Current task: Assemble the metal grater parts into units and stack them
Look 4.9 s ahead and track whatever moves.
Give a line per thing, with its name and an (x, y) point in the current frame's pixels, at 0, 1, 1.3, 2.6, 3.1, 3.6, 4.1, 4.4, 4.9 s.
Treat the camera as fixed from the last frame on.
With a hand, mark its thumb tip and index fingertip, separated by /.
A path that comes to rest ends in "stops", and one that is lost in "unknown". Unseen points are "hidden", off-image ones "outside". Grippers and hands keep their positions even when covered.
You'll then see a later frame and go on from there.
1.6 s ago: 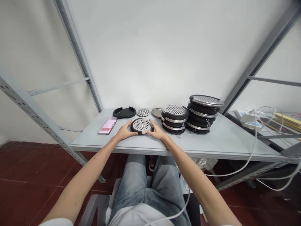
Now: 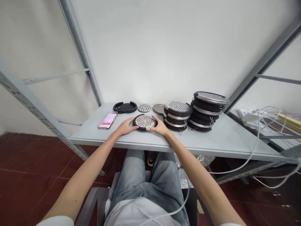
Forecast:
black-rimmed round grater unit: (145, 122) (145, 120) (141, 120) (145, 120) (146, 118) (145, 120) (146, 120) (148, 114) (180, 100)
left hand: (139, 127)/(137, 117) (138, 124)/(136, 117) (135, 120)/(134, 116) (149, 126)/(143, 113) (148, 125)/(144, 116) (148, 124)/(145, 117) (141, 118)/(140, 113) (126, 111)/(134, 113) (128, 111)/(137, 116)
right hand: (147, 130)/(151, 115) (147, 125)/(153, 114) (147, 126)/(151, 116) (150, 126)/(152, 116) (151, 124)/(151, 116) (149, 124)/(148, 116) (149, 126)/(144, 120) (154, 122)/(148, 115) (183, 107)/(180, 99)

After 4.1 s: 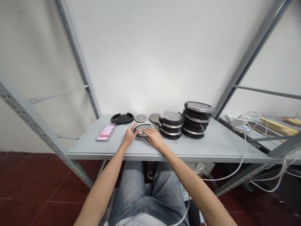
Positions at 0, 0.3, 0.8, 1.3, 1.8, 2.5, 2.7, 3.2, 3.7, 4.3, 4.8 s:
black-rimmed round grater unit: (144, 130) (145, 124) (173, 111) (173, 113) stops
left hand: (139, 129)/(138, 124) (124, 123)/(132, 124) (126, 123)/(135, 127) (134, 124)/(139, 130) (132, 124)/(138, 130) (133, 124)/(138, 130) (134, 125)/(139, 130) (140, 131)/(140, 129) (141, 133)/(141, 131) stops
right hand: (146, 136)/(142, 131) (150, 132)/(145, 126) (175, 117)/(172, 111) (172, 117)/(169, 111) (170, 120)/(170, 114) (172, 120)/(171, 115) (172, 122)/(170, 116) (146, 133)/(146, 129) (146, 133)/(147, 130) (146, 127)/(147, 123) (147, 125)/(150, 123)

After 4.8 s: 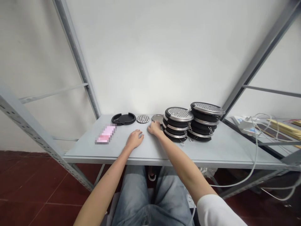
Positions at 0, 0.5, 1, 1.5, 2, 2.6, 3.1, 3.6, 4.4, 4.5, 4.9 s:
shallow round metal dish: (158, 119) (156, 118) (153, 117) (143, 131) (142, 134) (143, 134) stops
perforated metal disc: (143, 119) (143, 119) (143, 119) (143, 119) (143, 119) (143, 119) (143, 119) (145, 117) (148, 121) (146, 124) (146, 132)
left hand: (143, 135)/(143, 133) (143, 135)/(143, 133) (142, 134)/(143, 132) (133, 128)/(133, 126) (133, 134)/(137, 130) (133, 135)/(139, 131) (133, 135)/(139, 132) (133, 134)/(139, 132) (133, 131)/(137, 130) stops

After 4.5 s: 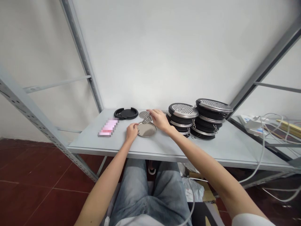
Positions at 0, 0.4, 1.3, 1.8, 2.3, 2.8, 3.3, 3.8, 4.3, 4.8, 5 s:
perforated metal disc: (148, 119) (148, 127) stops
left hand: (135, 126)/(139, 125) (136, 127)/(140, 126) (138, 128)/(141, 127) (137, 128)/(141, 125) (142, 127)/(142, 123) (141, 127)/(143, 124) (143, 128)/(142, 121) (139, 127)/(142, 124) (141, 127)/(143, 125) (144, 128)/(143, 125) (144, 128)/(143, 124)
right hand: (153, 116)/(145, 111) (157, 125)/(153, 122) (156, 127)/(153, 125) (154, 129)/(152, 124) (155, 129)/(153, 124) (154, 129)/(153, 126) (154, 129)/(154, 127) (155, 129)/(154, 128) stops

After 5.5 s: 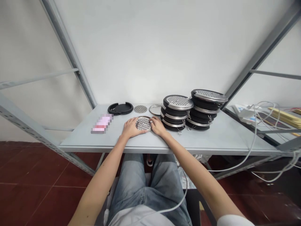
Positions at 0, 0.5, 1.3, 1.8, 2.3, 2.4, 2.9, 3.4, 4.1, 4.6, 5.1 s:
left hand: (146, 131)/(139, 117) (147, 131)/(139, 118) (147, 134)/(143, 118) (147, 134)/(143, 120) (147, 134)/(144, 121) (147, 134)/(144, 121) (147, 134)/(143, 120) (147, 134)/(143, 120) (147, 134)/(143, 120) (147, 135)/(143, 121) (144, 130)/(141, 118)
right hand: (152, 123)/(148, 120) (151, 123)/(149, 121) (146, 123)/(146, 119) (145, 124)/(146, 119) (147, 120)/(146, 119) (148, 121)/(146, 119) (148, 121)/(146, 122) (148, 121)/(145, 122) (147, 120)/(145, 123) (149, 120)/(146, 121) (151, 121)/(147, 119)

